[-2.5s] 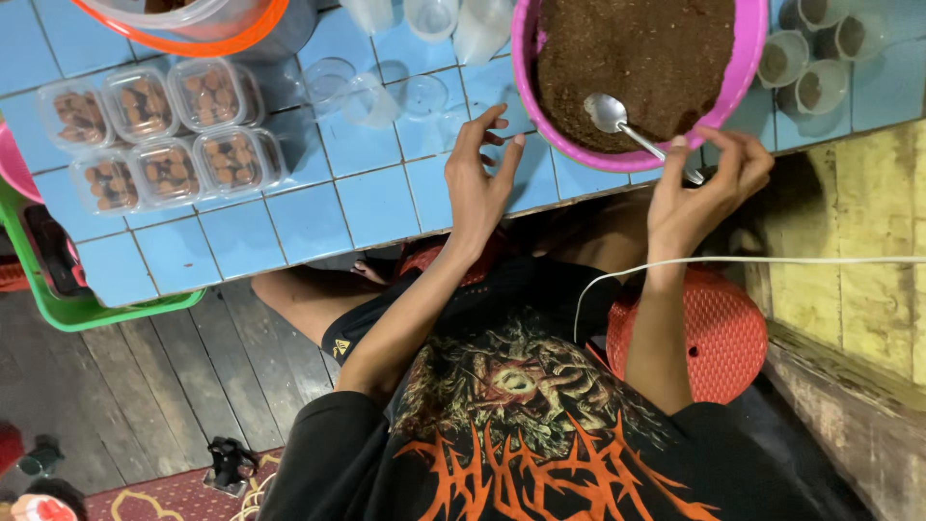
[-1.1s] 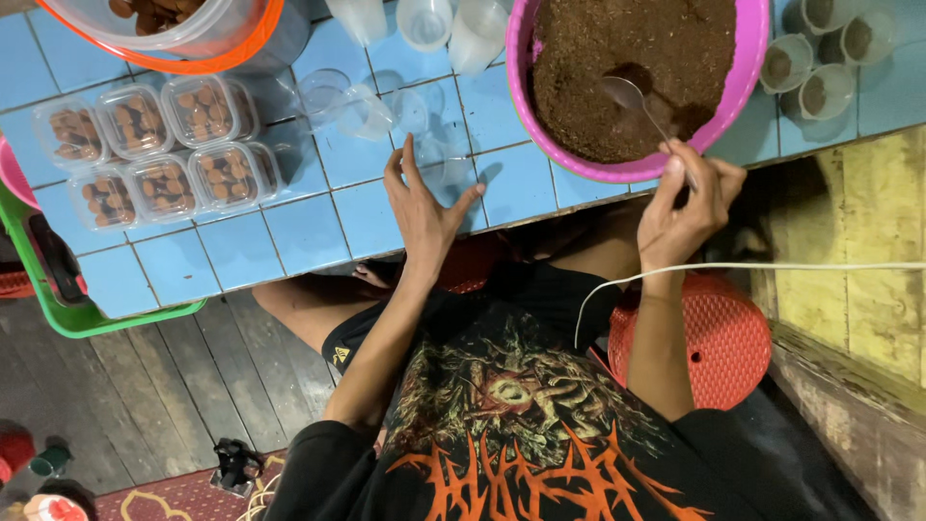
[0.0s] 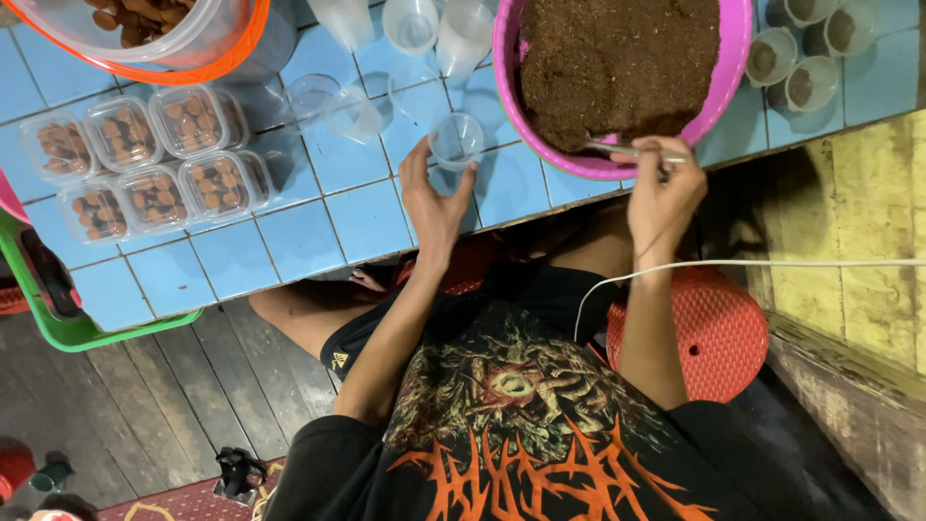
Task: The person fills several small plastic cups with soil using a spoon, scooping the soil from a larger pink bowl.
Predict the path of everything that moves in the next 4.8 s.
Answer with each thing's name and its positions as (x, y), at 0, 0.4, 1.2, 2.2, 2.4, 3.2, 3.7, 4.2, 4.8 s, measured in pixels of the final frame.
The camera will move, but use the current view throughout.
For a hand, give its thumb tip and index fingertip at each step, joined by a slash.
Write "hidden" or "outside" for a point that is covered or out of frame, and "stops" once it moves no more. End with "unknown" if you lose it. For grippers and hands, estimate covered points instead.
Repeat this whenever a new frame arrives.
metal spoon: (619, 149) (618, 87) (582, 157) (583, 114) (585, 149) (613, 116) (613, 117) (617, 142) (600, 45)
small clear plastic cup: (456, 142) (451, 145) (448, 155) (447, 153) (451, 152) (464, 160) (465, 158) (469, 163) (459, 169)
left hand: (475, 165)/(432, 135) (483, 171)/(430, 131) (480, 175)/(432, 137) (475, 176)/(426, 138) (478, 175)/(428, 132) (489, 184)/(445, 140) (493, 183)/(446, 137) (494, 184)/(449, 137) (474, 191)/(442, 148)
right hand: (641, 145)/(624, 147) (644, 120)/(636, 99) (604, 186)/(594, 175) (603, 145)/(594, 133) (616, 176)/(610, 170) (639, 148)/(631, 136) (638, 137)/(628, 129) (644, 135)/(622, 137) (612, 81)/(617, 63)

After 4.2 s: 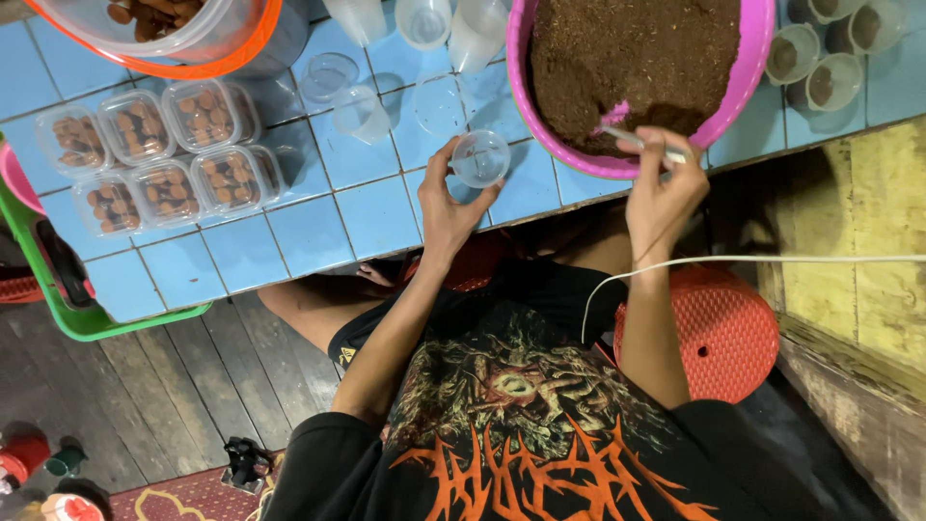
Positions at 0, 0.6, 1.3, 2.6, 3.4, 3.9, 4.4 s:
metal spoon: (631, 139) (615, 40) (592, 139) (600, 121) (639, 148) (608, 138) (621, 152)
small clear plastic cup: (479, 159) (469, 165) (463, 169) (451, 181) (467, 171) stops
left hand: (504, 181)/(460, 133) (484, 187)/(452, 144) (493, 189)/(443, 146) (474, 202)/(431, 157) (488, 190)/(448, 144) stops
right hand: (658, 133)/(636, 134) (627, 77)/(632, 59) (617, 159)/(609, 153) (626, 148)/(619, 139) (671, 171)/(664, 162) (642, 164)/(632, 159) (656, 173)/(648, 174)

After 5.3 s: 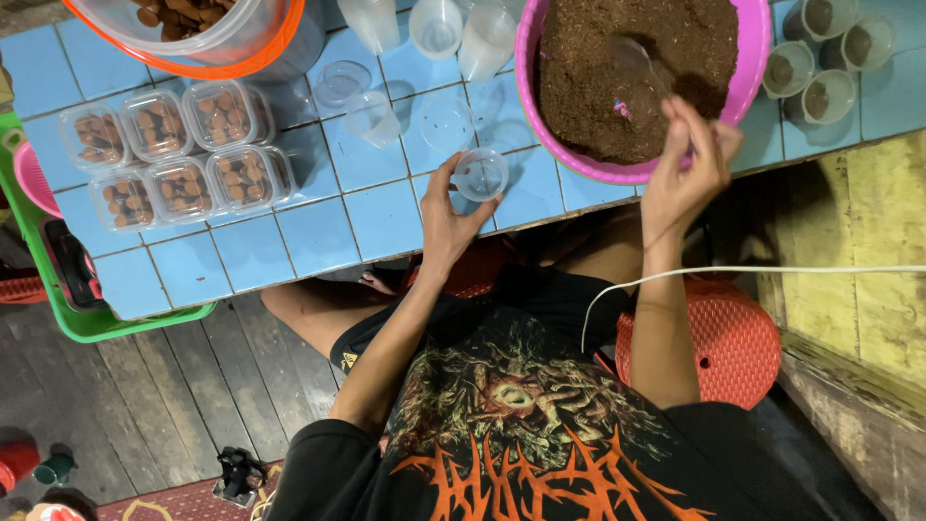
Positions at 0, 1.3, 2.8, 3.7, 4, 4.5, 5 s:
metal spoon: (654, 81) (610, 122) (658, 128) (666, 130) (668, 129) (588, 141) (533, 162)
small clear plastic cup: (480, 175) (481, 175) (494, 149) (515, 129) (528, 130) (522, 140) (506, 148)
left hand: (502, 196)/(461, 150) (502, 196)/(462, 151) (522, 172)/(476, 122) (545, 159)/(497, 104) (550, 158)/(511, 107) (547, 165)/(505, 109) (530, 172)/(487, 120)
right hand: (679, 120)/(670, 101) (628, 155)/(619, 139) (702, 139)/(678, 133) (725, 139)/(693, 140) (749, 135)/(709, 137) (642, 132)/(612, 137) (546, 197)/(536, 176)

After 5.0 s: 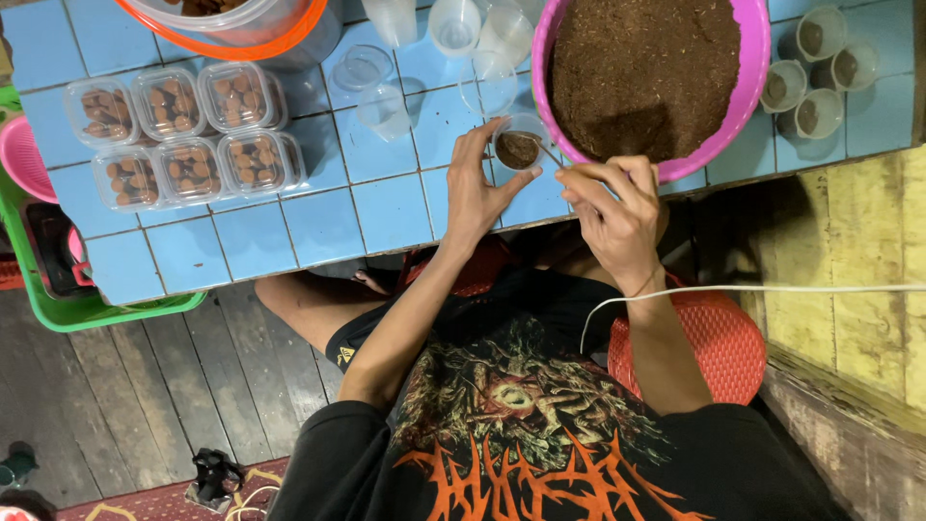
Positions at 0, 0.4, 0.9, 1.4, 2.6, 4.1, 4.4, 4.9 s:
metal spoon: (551, 156) (562, 166) (558, 163) (556, 172) (601, 157) (657, 127) (649, 131) (650, 131)
left hand: (542, 170)/(503, 117) (538, 176)/(505, 123) (536, 181)/(502, 129) (532, 180)/(498, 130) (524, 185)/(493, 133) (544, 172)/(511, 116) stops
right hand: (562, 191)/(553, 171) (587, 173)/(582, 168) (590, 158)/(582, 167) (600, 166)/(585, 172) (651, 171)/(632, 170) (693, 146)/(674, 137) stops

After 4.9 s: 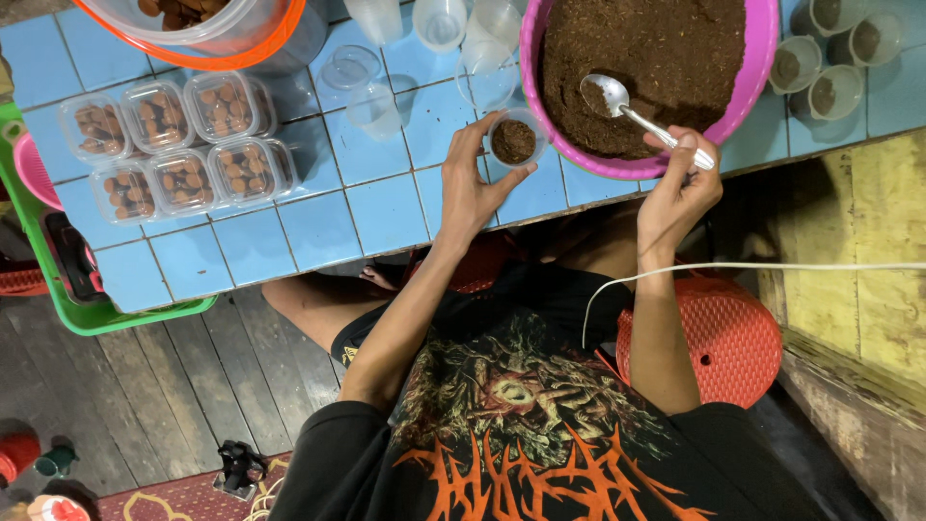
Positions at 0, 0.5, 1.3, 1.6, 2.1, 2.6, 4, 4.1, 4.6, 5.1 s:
metal spoon: (645, 123) (655, 116) (613, 135) (643, 126) (647, 126) (649, 124) (591, 140) (579, 143) (560, 165) (555, 166)
right hand: (691, 138)/(668, 131) (697, 135)/(677, 123) (647, 140)/(624, 138) (685, 139)/(662, 133) (691, 141)/(667, 135) (699, 139)/(670, 132) (647, 135)/(616, 138) (632, 134)/(605, 140) (575, 176)/(567, 160) (591, 161)/(579, 173)

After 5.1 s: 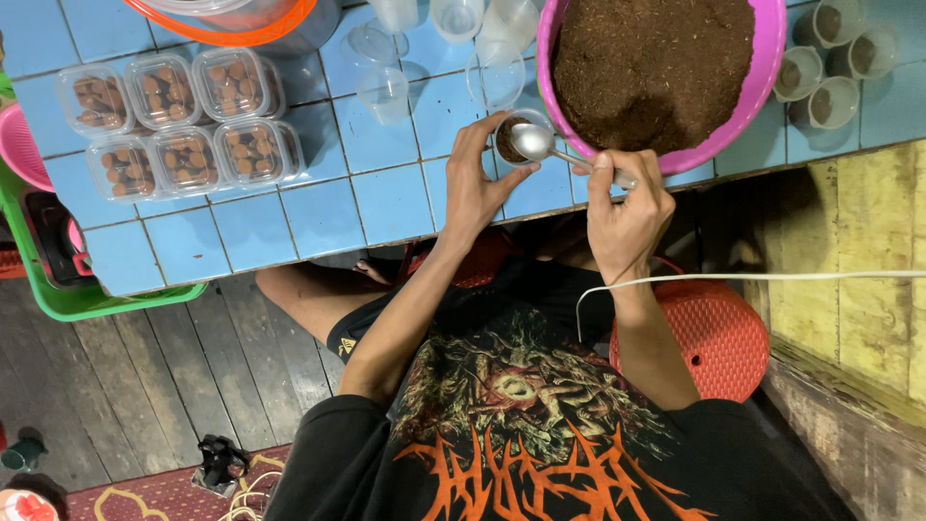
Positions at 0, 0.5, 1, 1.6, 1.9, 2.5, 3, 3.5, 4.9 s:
metal spoon: (570, 159) (570, 160) (558, 160) (549, 167) (551, 167) (547, 149) (548, 155) (574, 151) (571, 148)
small clear plastic cup: (522, 139) (521, 141) (518, 144) (511, 140) (511, 149) (503, 161) (500, 163) (492, 153) (480, 156)
left hand: (541, 165)/(507, 111) (539, 168)/(505, 114) (536, 170)/(500, 117) (529, 168)/(493, 115) (528, 175)/(498, 120) (515, 191)/(499, 131) (515, 194)/(494, 134) (514, 179)/(477, 128) (465, 177)/(487, 124)
right hand: (607, 156)/(594, 167) (610, 156)/(595, 166) (594, 156)/(581, 165) (568, 174)/(565, 179) (593, 163)/(575, 174) (575, 131)/(572, 139) (592, 131)/(575, 144) (634, 143)/(607, 156) (624, 160)/(604, 163)

